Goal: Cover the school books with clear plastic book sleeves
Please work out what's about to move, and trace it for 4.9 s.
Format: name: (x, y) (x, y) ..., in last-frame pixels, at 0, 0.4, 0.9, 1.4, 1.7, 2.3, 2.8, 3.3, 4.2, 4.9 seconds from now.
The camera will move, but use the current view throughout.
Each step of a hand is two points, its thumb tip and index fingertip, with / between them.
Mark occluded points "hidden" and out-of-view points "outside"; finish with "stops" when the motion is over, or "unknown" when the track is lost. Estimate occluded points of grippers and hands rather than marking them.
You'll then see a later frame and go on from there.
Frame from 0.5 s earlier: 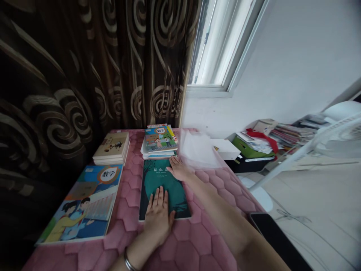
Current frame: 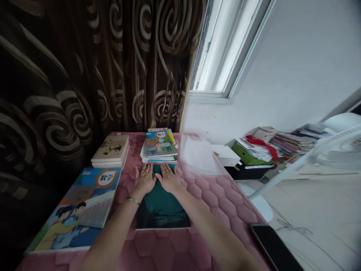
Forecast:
left hand: (155, 175)/(153, 165) (146, 175)/(141, 168) unknown
right hand: (157, 172)/(161, 165) (171, 175)/(175, 166) (179, 188)/(176, 179) (181, 183)/(177, 179) (178, 183)/(176, 182) (177, 186)/(178, 178) (177, 208)/(172, 196) (169, 223)/(168, 217) (178, 223)/(177, 220) (189, 222)/(184, 219)

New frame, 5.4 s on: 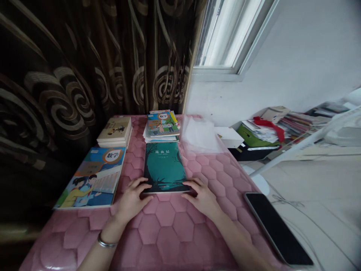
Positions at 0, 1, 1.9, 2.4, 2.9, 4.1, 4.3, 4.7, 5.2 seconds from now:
green book in clear plastic sleeve: (164, 166) (164, 166) (164, 166) (164, 166) (164, 166) (164, 180) (162, 185) (162, 170) (163, 159)
left hand: (149, 194)/(151, 187) (146, 191)/(148, 187) (156, 192)/(158, 188) (143, 193)/(147, 189) (143, 195)/(147, 187) (150, 187)/(144, 186) (146, 182)/(141, 181) (151, 152)/(148, 153) (143, 151)/(140, 145)
right hand: (184, 192)/(182, 184) (188, 190)/(183, 183) (171, 191)/(171, 188) (190, 189)/(185, 186) (188, 190)/(185, 188) (179, 158)/(177, 156) (173, 156)/(176, 156) (185, 158)/(186, 158) (185, 160)/(183, 156)

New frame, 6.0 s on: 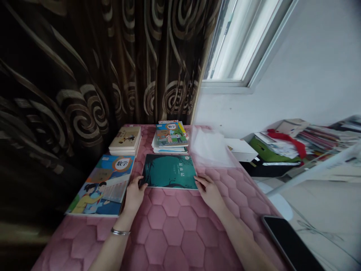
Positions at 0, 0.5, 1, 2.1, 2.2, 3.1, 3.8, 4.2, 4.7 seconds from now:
left hand: (144, 184)/(143, 178) (160, 188)/(163, 183) (162, 186)/(166, 184) (140, 185)/(142, 168) (139, 185)/(142, 168) (160, 190)/(166, 183) (149, 185)/(153, 181) (143, 184)/(148, 180) (138, 186)/(144, 176)
right hand: (197, 181)/(192, 177) (184, 185)/(180, 183) (171, 186)/(171, 186) (200, 187)/(191, 186) (201, 188)/(192, 183) (181, 190)/(179, 185) (185, 186)/(184, 183) (199, 188)/(193, 183) (204, 189)/(195, 183)

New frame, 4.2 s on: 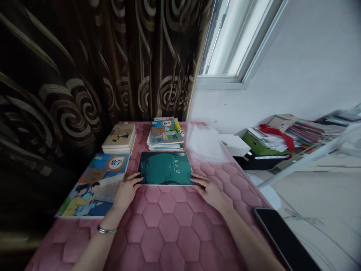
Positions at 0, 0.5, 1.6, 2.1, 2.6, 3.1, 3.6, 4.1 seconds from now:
green book in clear plastic sleeve: (165, 167) (165, 167) (165, 168) (167, 187) (166, 178) (167, 174) stops
left hand: (138, 183)/(144, 179) (133, 185)/(139, 175) (167, 183)/(173, 177) (167, 210)/(171, 203) (151, 182)/(153, 184) (142, 173)/(151, 169) (149, 179)/(152, 172) (149, 180)/(152, 173)
right hand: (194, 184)/(188, 180) (199, 186)/(190, 180) (205, 188)/(192, 181) (176, 164)/(176, 166) unknown

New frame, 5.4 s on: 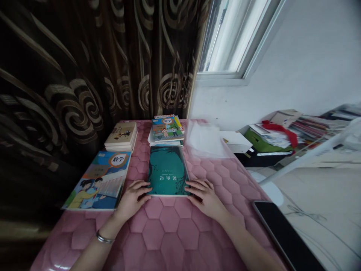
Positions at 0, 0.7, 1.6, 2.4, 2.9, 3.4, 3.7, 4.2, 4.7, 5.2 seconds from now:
left hand: (150, 195)/(153, 190) (151, 198)/(153, 187) (150, 195)/(152, 191) (148, 182)/(146, 180) unknown
right hand: (189, 195)/(184, 191) (189, 198)/(183, 191) (187, 194)/(184, 191) (189, 184)/(185, 184) (186, 167)/(186, 167) (187, 155)/(189, 161) (189, 158)/(190, 164) (191, 163)/(190, 163) (195, 171)/(193, 168) (189, 174)/(186, 173)

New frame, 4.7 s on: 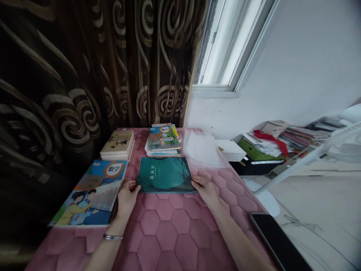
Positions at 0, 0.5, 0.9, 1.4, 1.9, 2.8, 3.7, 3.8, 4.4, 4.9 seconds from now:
green book in clear plastic sleeve: (165, 174) (165, 174) (165, 174) (165, 174) (165, 174) (165, 174) (165, 174) (164, 175) (164, 176) (165, 187)
left hand: (138, 185)/(135, 183) (148, 189)/(151, 187) (160, 192)/(164, 192) (139, 192)/(144, 190) (136, 192)/(142, 188) (159, 192)/(163, 190) (144, 196)/(152, 189) (153, 197)/(160, 189) (153, 204)/(154, 201) (145, 181)/(144, 182)
right hand: (193, 182)/(191, 179) (187, 185)/(183, 183) (167, 192)/(167, 192) (188, 190)/(187, 191) (195, 191)/(189, 190) (169, 190)/(168, 191) (190, 189)/(186, 190) (182, 181)/(179, 182) (168, 161)/(171, 158) (180, 181)/(184, 186)

